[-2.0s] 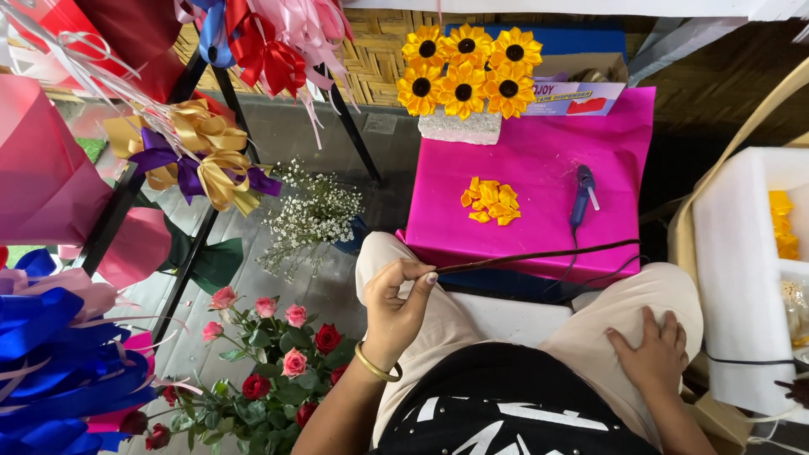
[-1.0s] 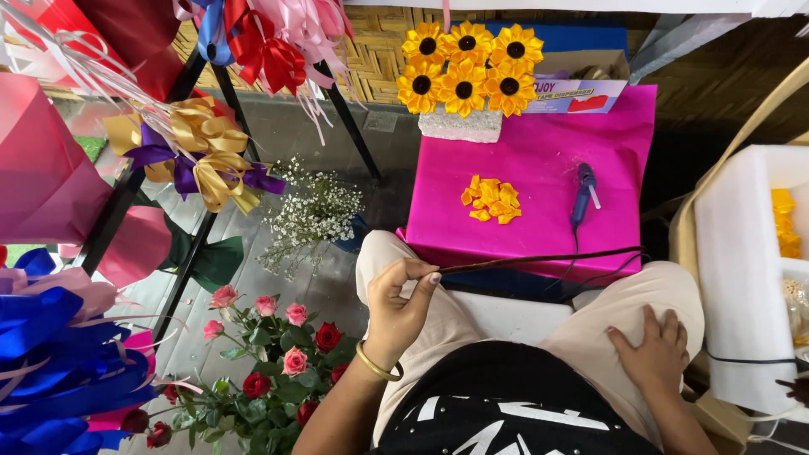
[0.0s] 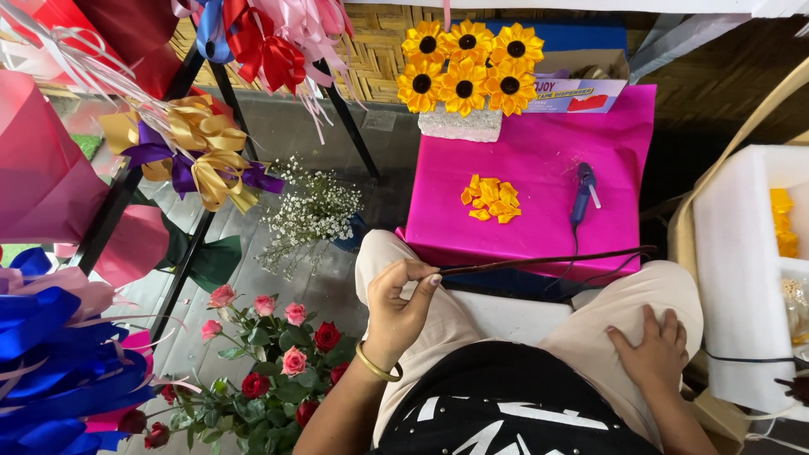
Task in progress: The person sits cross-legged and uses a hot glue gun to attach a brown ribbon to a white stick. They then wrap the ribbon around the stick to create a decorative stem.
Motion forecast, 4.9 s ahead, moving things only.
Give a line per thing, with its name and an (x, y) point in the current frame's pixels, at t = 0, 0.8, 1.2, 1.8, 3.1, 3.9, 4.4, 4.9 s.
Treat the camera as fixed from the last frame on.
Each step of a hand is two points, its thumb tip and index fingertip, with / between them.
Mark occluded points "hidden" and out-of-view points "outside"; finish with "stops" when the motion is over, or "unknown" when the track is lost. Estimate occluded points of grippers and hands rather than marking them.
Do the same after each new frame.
brown ribbon strip: (546, 260) (575, 259) (596, 284) (582, 290) (575, 291) (555, 286) (543, 280) (546, 284)
left hand: (438, 274)/(437, 276) (478, 279)/(474, 276) (529, 301)/(528, 283) (525, 307)/(534, 285) (527, 291)/(530, 280) (533, 301)/(543, 273) (531, 281)/(523, 266) (530, 290)/(530, 292)
right hand: (609, 327)/(647, 307) (567, 353)/(559, 339) (545, 286)/(537, 271) (553, 289)/(543, 279) (543, 296)/(540, 290) (561, 293)/(549, 282) (549, 300)/(540, 276) (564, 288)/(548, 275)

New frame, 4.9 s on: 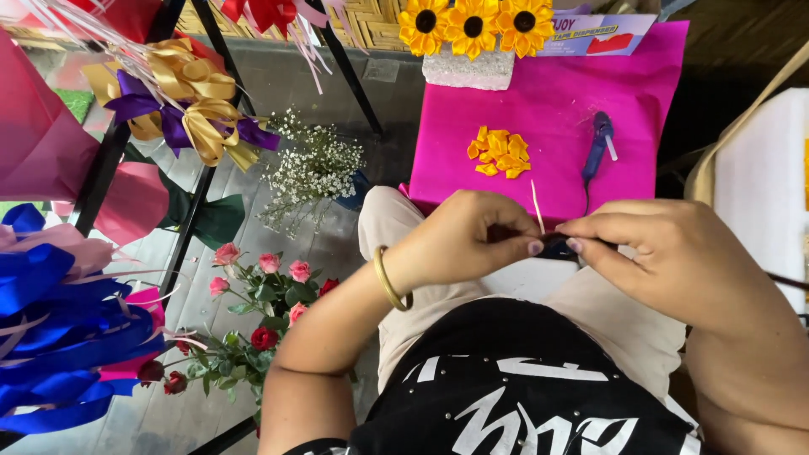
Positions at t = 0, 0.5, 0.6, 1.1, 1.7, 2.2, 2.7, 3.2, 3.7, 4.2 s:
brown ribbon strip: (556, 239) (558, 239) (559, 234) (557, 209) (555, 220) (555, 218) (552, 208) (542, 229) (540, 194) (535, 197)
thin white stick: (537, 210) (545, 192) (561, 210) (580, 133) (551, 151) (531, 154) (557, 145) (529, 186) (510, 148) (511, 161)
left hand: (539, 245)/(539, 247) (542, 242)/(539, 246) (541, 233)/(539, 239) (538, 198)/(536, 213) (544, 224)/(547, 214) (540, 212)/(533, 219) (529, 200)/(537, 213) (535, 232)/(526, 230) (523, 191)/(513, 200) (505, 183)/(526, 196)
right hand: (576, 243)/(560, 229) (578, 243)/(561, 234) (574, 236)/(563, 222) (564, 229)/(569, 210) (560, 223)/(565, 230) (558, 225)/(554, 219) (551, 212)/(555, 206) (540, 239)/(549, 242) (546, 200)/(545, 199) (544, 197)/(542, 199)

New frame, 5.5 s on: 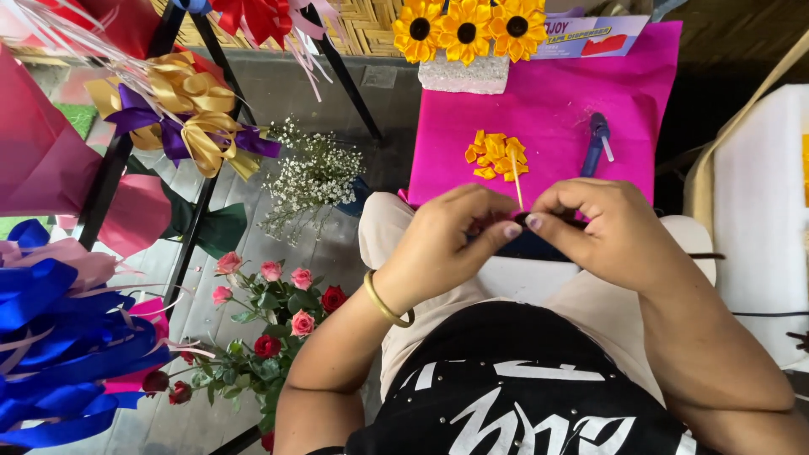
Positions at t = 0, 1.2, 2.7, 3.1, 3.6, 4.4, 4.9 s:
brown ribbon strip: (525, 220) (531, 211) (538, 207) (536, 216) (539, 225) (531, 217) (565, 212)
thin white stick: (517, 181) (504, 170) (510, 161) (517, 171) (522, 162) (498, 177) (498, 184)
left hand: (514, 228)/(513, 215) (520, 213)/(518, 222) (517, 204)/(529, 210) (528, 219)/(528, 208) (521, 224)/(521, 225) (518, 211)/(522, 208) (511, 213)/(502, 222)
right hand: (529, 221)/(532, 225) (534, 211)/(532, 212) (543, 209)/(543, 216) (539, 219)/(543, 228) (540, 231)/(540, 229) (534, 215)/(538, 230) (633, 191)/(619, 187)

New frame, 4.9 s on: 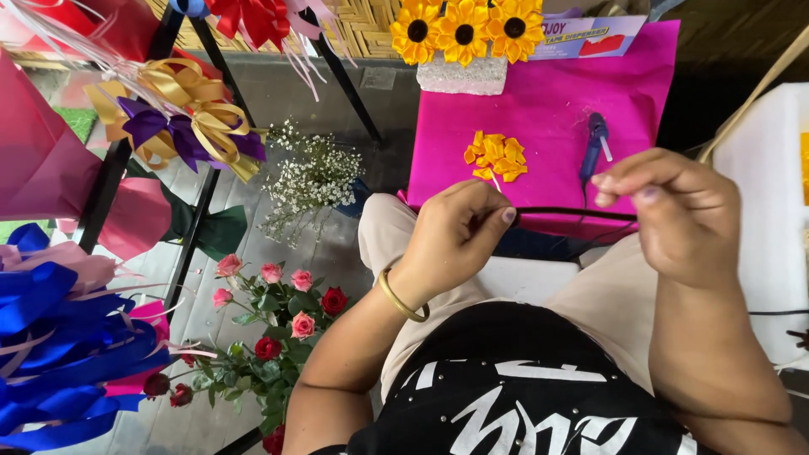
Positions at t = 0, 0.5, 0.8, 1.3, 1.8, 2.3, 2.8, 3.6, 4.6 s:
brown ribbon strip: (562, 211) (537, 211) (531, 209) (529, 217) (527, 221) (522, 205) (531, 210) (529, 208) (521, 235)
thin white stick: (496, 183) (505, 179) (512, 167) (511, 165) (496, 177) (498, 171) (501, 176) (515, 183) (502, 195)
left hand: (508, 212)/(500, 222) (519, 212)/(510, 222) (518, 202)/(520, 211) (521, 216)/(522, 212) (513, 218)/(510, 218) (501, 197)/(502, 208) (483, 191)/(506, 202) (510, 210)/(498, 220) (514, 238)/(513, 235)
right hand: (630, 190)/(616, 186) (539, 218)/(534, 204) (532, 211)/(531, 209) (529, 216)/(532, 219) (535, 210)/(536, 222) (526, 211)/(522, 215) (533, 209)/(533, 225) (540, 213)/(535, 218) (525, 244)/(528, 249)

